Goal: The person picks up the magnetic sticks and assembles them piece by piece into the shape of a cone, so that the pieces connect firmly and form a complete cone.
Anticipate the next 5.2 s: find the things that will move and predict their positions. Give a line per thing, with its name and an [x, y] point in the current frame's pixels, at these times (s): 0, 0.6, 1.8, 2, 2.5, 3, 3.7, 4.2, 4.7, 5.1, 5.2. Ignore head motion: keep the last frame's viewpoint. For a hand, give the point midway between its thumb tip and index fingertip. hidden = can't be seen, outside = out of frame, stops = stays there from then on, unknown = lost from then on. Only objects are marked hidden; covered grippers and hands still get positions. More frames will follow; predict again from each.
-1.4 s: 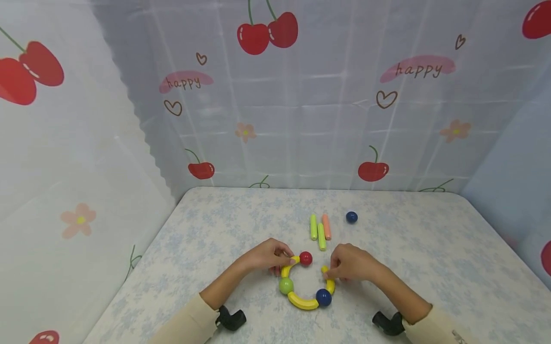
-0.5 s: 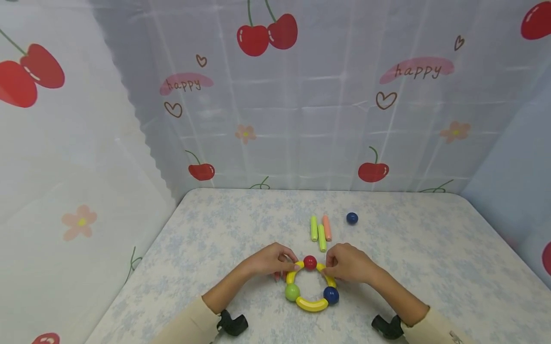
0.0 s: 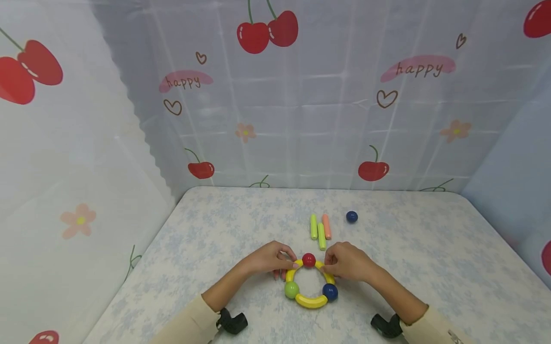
pink magnetic stick: [326, 226] [326, 226] [326, 225] [327, 226] [329, 226] [331, 227] [323, 232] [315, 236] [309, 242] stops
right hand: [327, 272] [332, 234] [328, 221] [329, 224] [330, 222] [331, 224] [323, 230] [316, 235] [311, 244] [314, 252] [314, 253]

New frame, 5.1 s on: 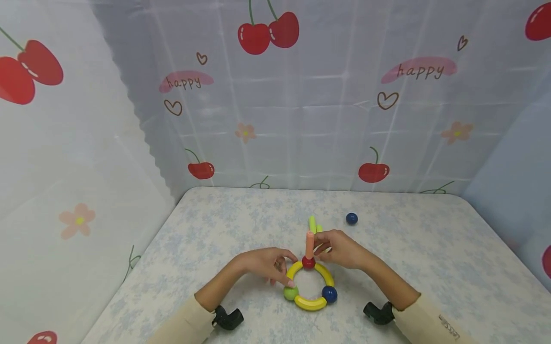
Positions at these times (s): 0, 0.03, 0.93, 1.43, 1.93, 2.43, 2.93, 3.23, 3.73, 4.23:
yellow magnetic ring with three balls: [310, 284] [310, 284] [307, 284] [304, 282] [301, 283] stops
pink magnetic stick: [310, 245] [310, 245] [318, 249] [328, 258] [328, 273] [323, 283] stops
left hand: [298, 273] [298, 274] [293, 270] [291, 263] [294, 261] stops
right hand: [313, 254] [313, 255] [320, 263] [329, 268] [328, 279] [327, 287] [325, 269] [325, 242] [323, 236] [326, 241]

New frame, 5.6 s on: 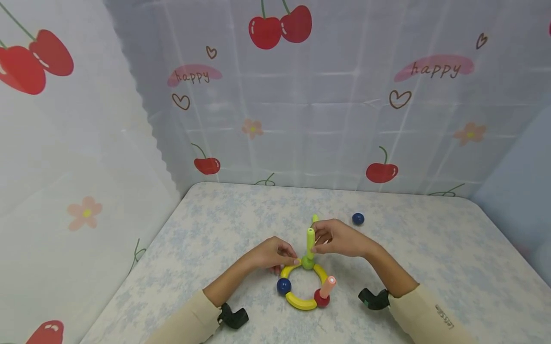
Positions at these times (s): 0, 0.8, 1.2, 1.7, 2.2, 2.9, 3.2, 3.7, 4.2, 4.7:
pink magnetic stick: [327, 287] [327, 287] [327, 288] [325, 290] [311, 293] [280, 280] [278, 276] [275, 273] stops
lime green magnetic stick: [310, 244] [308, 248] [309, 247] [312, 249] [320, 252] [322, 266] [321, 270] [319, 273] stops
right hand: [313, 247] [315, 257] [316, 261] [319, 262] [324, 265] [328, 274] [329, 277] [330, 280] [327, 240] [319, 225]

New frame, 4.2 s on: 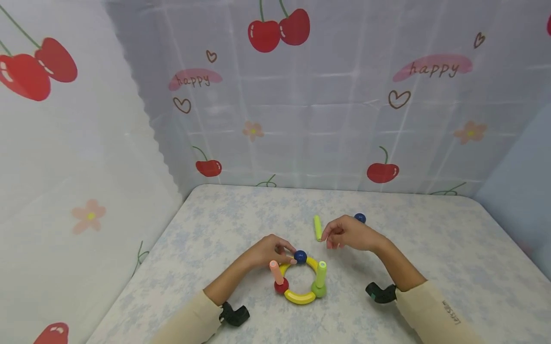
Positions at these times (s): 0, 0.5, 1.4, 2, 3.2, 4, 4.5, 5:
lime green magnetic stick: [318, 227] [318, 228] [317, 227] [310, 230] [302, 241] stops
right hand: [328, 241] [320, 226] [320, 230] [313, 234] [305, 246] [329, 218] [350, 213] [355, 222]

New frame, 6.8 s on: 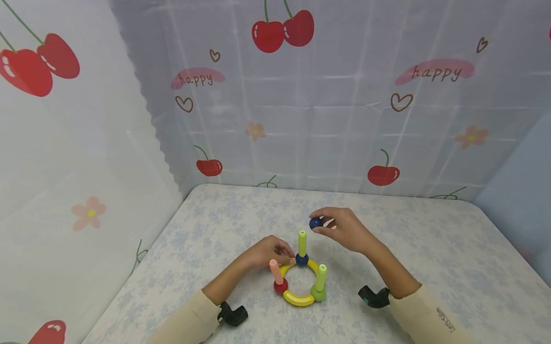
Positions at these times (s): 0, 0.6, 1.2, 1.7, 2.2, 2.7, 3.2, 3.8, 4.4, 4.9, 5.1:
pink magnetic stick: [276, 271] [276, 271] [276, 271] [276, 271] [276, 271] [284, 272] stops
lime green magnetic stick: [302, 243] [302, 243] [302, 243] [303, 245] [303, 245] [303, 246] [301, 252] [301, 255] stops
dark blue magnetic ball: [316, 224] [307, 224] [305, 225] [305, 226] [304, 226] [303, 229] [299, 240] [297, 247] stops
left hand: [297, 262] [297, 262] [297, 261] [284, 262] [277, 274] [288, 279] [292, 275] stops
right hand: [313, 225] [308, 225] [306, 227] [307, 228] [307, 229] [307, 230] [303, 240] [302, 246] [303, 247] [302, 247] [306, 244]

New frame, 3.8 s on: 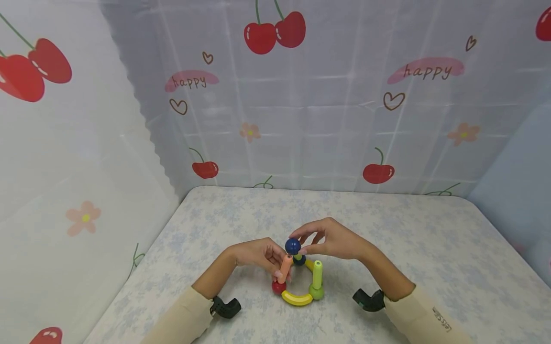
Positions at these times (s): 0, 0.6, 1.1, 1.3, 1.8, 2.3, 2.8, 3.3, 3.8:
right hand: [298, 246] [298, 247] [297, 247] [302, 244] [314, 271] [313, 276] stops

